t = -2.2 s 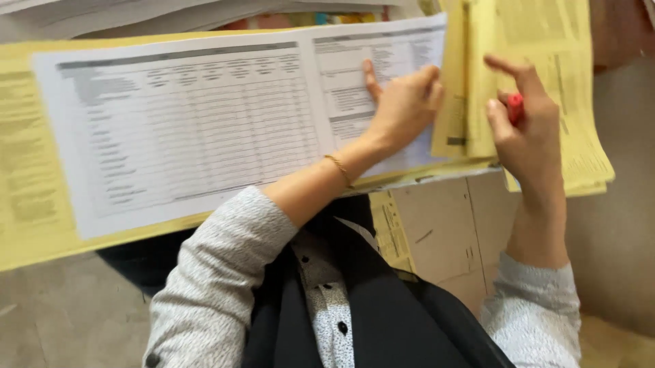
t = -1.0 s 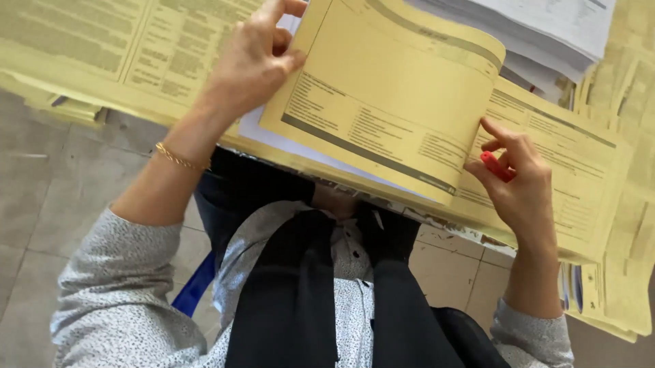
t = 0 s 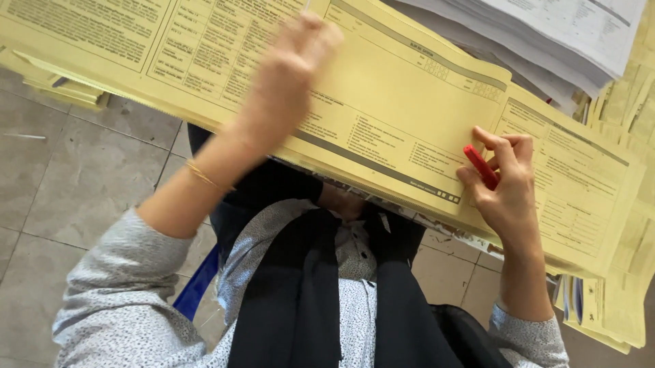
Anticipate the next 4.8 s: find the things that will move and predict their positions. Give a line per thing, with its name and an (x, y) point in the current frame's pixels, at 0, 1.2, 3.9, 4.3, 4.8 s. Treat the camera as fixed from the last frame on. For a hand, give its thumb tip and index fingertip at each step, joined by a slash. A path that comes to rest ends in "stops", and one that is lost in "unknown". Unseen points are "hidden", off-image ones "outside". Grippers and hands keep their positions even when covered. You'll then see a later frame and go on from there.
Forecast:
red pen-shaped cutter: (481, 167) (518, 157) (615, 244) (606, 278) (624, 273)
white printed form: (568, 22) hidden hidden (465, 132) (454, 140)
left hand: (298, 79)/(337, 40) (418, 200)/(435, 134) unknown
right hand: (461, 169)/(475, 133) (476, 142)/(479, 132) (614, 237)/(615, 230) outside/(648, 250) (620, 250)/(635, 241)

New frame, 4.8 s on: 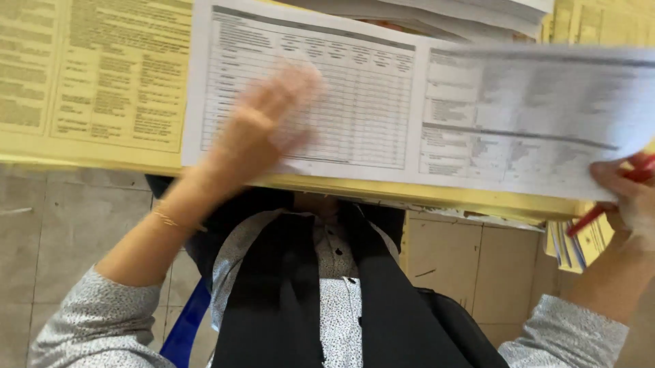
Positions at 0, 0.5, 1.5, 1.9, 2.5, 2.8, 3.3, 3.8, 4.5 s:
red pen-shaped cutter: (612, 198) (619, 212) (599, 199) (599, 193) (609, 149) (598, 86) (636, 114) (635, 138) (634, 171)
long yellow printed form: (133, 87) (133, 87) (133, 87) (133, 87) (133, 87) (133, 87) (133, 87) (133, 87) (176, 88)
white printed form: (420, 107) (421, 89) (402, 116) (400, 115) (397, 109) (396, 114) (386, 118) stops
left hand: (311, 134)/(313, 91) (185, 20)/outside (339, 141)/(332, 102) (337, 141)/(330, 102) (339, 136)/(335, 100) (336, 134)/(342, 102) (335, 139)/(343, 107) (337, 136)/(342, 106) (307, 139)/(356, 112)
right hand: (602, 177)/(616, 164) (619, 178)/(617, 188) (580, 166)/(586, 159) (575, 167)/(572, 157) (568, 153)/(589, 149) (554, 109)/(570, 79) (552, 106)/(575, 95) (559, 101)/(578, 90) (607, 143)/(605, 139)

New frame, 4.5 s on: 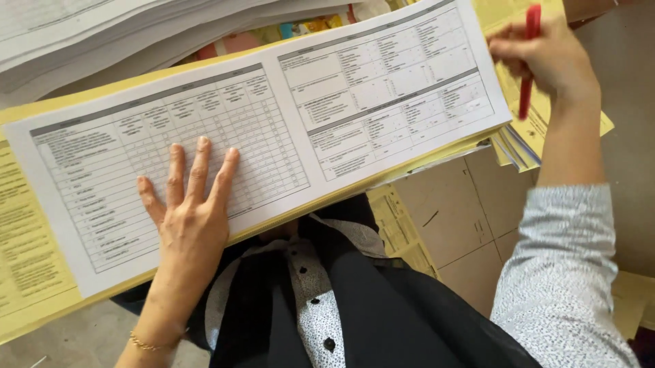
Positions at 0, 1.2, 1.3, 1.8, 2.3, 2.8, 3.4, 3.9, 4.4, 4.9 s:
red pen-shaped cutter: (529, 61) (503, 82) (505, 83) (482, 96) (494, 99) (487, 103) (378, 114) (307, 134) (300, 136) (309, 134)
long yellow printed form: (26, 240) (446, 82) (446, 82) (445, 80) (446, 77) (435, 84) (283, 101) (228, 124) (227, 127) (218, 135)
white printed form: (268, 135) (261, 140) (260, 141) (258, 141) (260, 141) (254, 141) (75, 181) (38, 179) (27, 177) hidden
left hand: (206, 198)/(233, 153) (451, 66)/(430, 79) (450, 66)/(429, 80) (444, 68)/(434, 81) (452, 72)/(440, 84) (431, 72)/(424, 88) (166, 136)/(172, 131) (67, 195)/(59, 193) (60, 200)/(44, 203) (278, 196)/(259, 147)
right hand: (493, 46)/(489, 44) (449, 99)/(455, 81) (453, 96)/(458, 79) (443, 103)/(465, 102) (455, 96)/(455, 96) (464, 96)/(456, 87) (353, 127)/(334, 85) (290, 152)/(265, 110) (284, 155)/(259, 113) (285, 155)/(261, 114)

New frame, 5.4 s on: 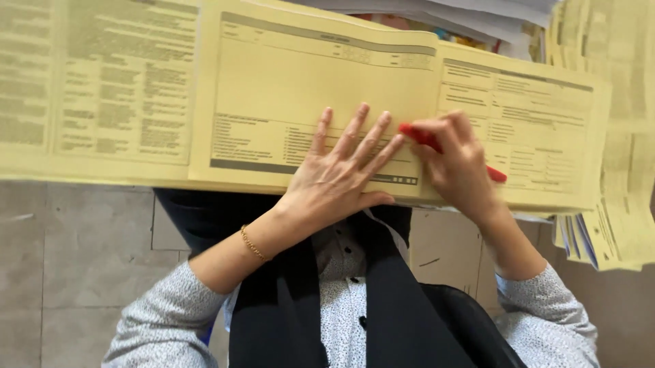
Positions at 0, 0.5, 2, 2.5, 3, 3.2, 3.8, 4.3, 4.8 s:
red pen-shaped cutter: (450, 152) (476, 108) outside (585, 186) (601, 158) (592, 194) (607, 155) (596, 197) (622, 175)
white printed form: hidden hidden hidden hidden outside (415, 59) (386, 128) (398, 121) (390, 115)
right hand: (410, 149)/(414, 127) (435, 98)/(429, 90) outside (576, 157)/(578, 155) (580, 150)/(572, 153) outside/(581, 137) (586, 135)/(575, 144) (583, 150)/(561, 163) (590, 168)/(594, 175)

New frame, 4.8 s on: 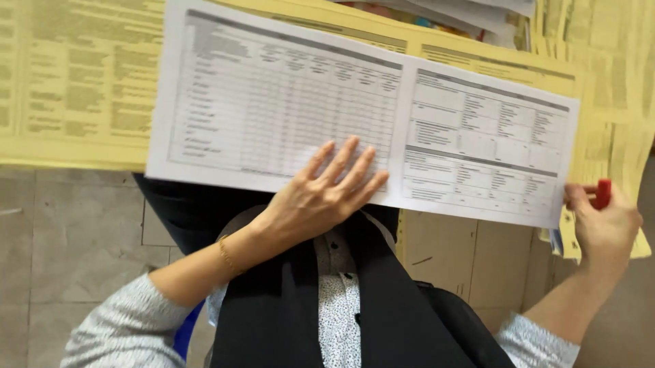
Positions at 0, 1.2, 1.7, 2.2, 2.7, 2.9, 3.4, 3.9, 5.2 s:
red pen-shaped cutter: (603, 195) (584, 238) (582, 236) (583, 233) (584, 232) (591, 232) (584, 107) (625, 164) (612, 182)
long yellow printed form: (102, 82) (102, 82) (102, 82) (102, 82) (102, 82) (102, 82) (102, 82) (126, 86) (551, 170)
white printed form: (374, 123) (386, 120) (386, 120) (387, 119) (385, 121) (387, 123) (367, 126) (369, 125) (366, 131)
left hand: (354, 184)/(385, 171) (375, 208)/(384, 170) (376, 207)/(383, 170) (376, 208)/(384, 169) (377, 205)/(384, 170) (382, 200)/(382, 166) (363, 145)/(378, 152) (358, 148)/(390, 141) (581, 157)/(540, 148)
right hand: (572, 187)/(576, 195) (556, 201)/(571, 202) (555, 204)/(569, 199) (555, 201)/(569, 200) (556, 202)/(571, 200) (555, 201)/(570, 202) (543, 125)/(559, 99) (591, 137)/(603, 116) (556, 169)/(580, 173)

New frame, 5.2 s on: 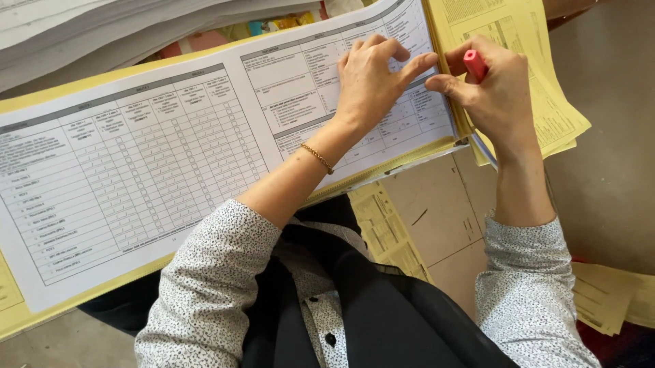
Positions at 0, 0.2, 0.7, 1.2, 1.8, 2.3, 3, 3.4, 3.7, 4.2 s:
red pen-shaped cutter: (475, 66) (474, 66) (455, 79) (477, 75) (468, 80) (304, 133) (260, 152) (275, 151) (288, 149) (314, 121)
long yellow printed form: (446, 72) (445, 71) (433, 68) (443, 69) (404, 69) (224, 103) (216, 116) (217, 117) (197, 127) (187, 142)
white printed form: (233, 145) (232, 144) (229, 146) (230, 146) (185, 154) (73, 256) hidden hidden hidden hidden
left hand: (435, 59)/(407, 64) (432, 58)/(415, 62) (424, 59)/(422, 68) (423, 58)/(419, 68) (346, 58)/(337, 78) (46, 169)/(43, 173) (29, 188)/(20, 201) (37, 210)/(28, 173) (247, 195)/(215, 142) (248, 198)/(213, 144)
right hand: (422, 81)/(446, 73) (419, 81)/(445, 73) (414, 92)/(432, 83) (434, 78)/(437, 85) (421, 91)/(416, 75) (281, 153)/(257, 109) (242, 173)/(222, 134) (244, 174)/(227, 136) (255, 167)/(247, 135) (289, 122)/(269, 125)

